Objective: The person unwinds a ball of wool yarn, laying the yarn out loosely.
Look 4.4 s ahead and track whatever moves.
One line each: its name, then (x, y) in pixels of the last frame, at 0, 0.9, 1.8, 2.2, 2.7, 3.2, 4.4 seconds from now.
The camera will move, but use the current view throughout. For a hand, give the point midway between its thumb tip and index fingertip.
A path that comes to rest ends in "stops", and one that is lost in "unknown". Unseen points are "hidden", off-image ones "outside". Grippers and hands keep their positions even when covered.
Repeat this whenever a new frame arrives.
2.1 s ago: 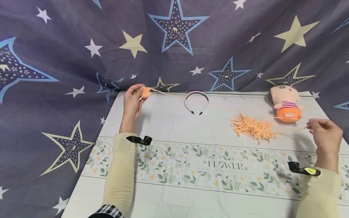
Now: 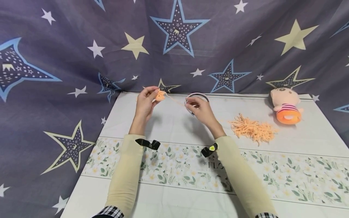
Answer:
peach wool yarn ball: (160, 96) (159, 96) (154, 96) (152, 96) (150, 96) (152, 95) (154, 93)
left hand: (155, 89) (154, 89) (149, 90) stops
right hand: (183, 102) (197, 93) (250, 87) (276, 89) (308, 99) (316, 107) (276, 123)

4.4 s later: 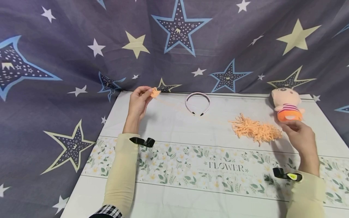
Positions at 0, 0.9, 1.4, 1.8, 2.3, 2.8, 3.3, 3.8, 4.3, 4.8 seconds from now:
peach wool yarn ball: (155, 93) (161, 95) (162, 94) (164, 95) (162, 95) (160, 97) (162, 101) (164, 104) (172, 112) (175, 115)
left hand: (149, 89) (155, 90) (155, 90) (156, 91) (155, 90) (155, 91) (156, 93) (159, 94) (167, 106) (169, 113)
right hand: (278, 124) (213, 102) (182, 109) (177, 110) (179, 110) (197, 99) (203, 94) (206, 90) (209, 87) (210, 87)

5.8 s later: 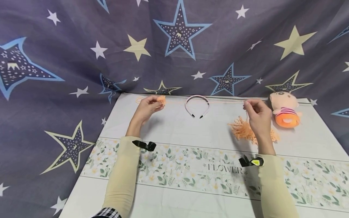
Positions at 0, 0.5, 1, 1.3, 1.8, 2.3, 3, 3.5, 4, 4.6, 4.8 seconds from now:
peach wool yarn ball: (161, 101) (157, 99) (157, 98) (155, 96) (153, 95) (153, 94) (157, 95) (162, 96) (166, 99) stops
left hand: (159, 101) (154, 100) (153, 98) (152, 97) (149, 95) (146, 93) (151, 94) (156, 95) (160, 97) stops
right hand: (241, 102) (251, 109) (275, 117) (283, 122) (299, 126) (301, 129) (289, 126) (244, 109) (192, 107) (178, 109) (182, 107)

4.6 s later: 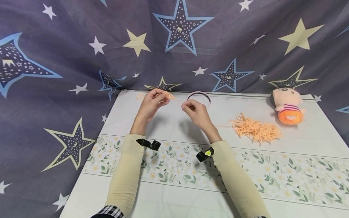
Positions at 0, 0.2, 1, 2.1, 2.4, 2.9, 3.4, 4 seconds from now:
peach wool yarn ball: (169, 96) (168, 96) (159, 96) (153, 96) (152, 96) (152, 96) (151, 98) (153, 101)
left hand: (162, 95) (161, 94) (155, 91) (148, 91) (147, 92) (148, 92) (146, 93) (150, 98)
right hand: (179, 106) (183, 104) (197, 102) (242, 102) (253, 105) (265, 110) (273, 114) (274, 120)

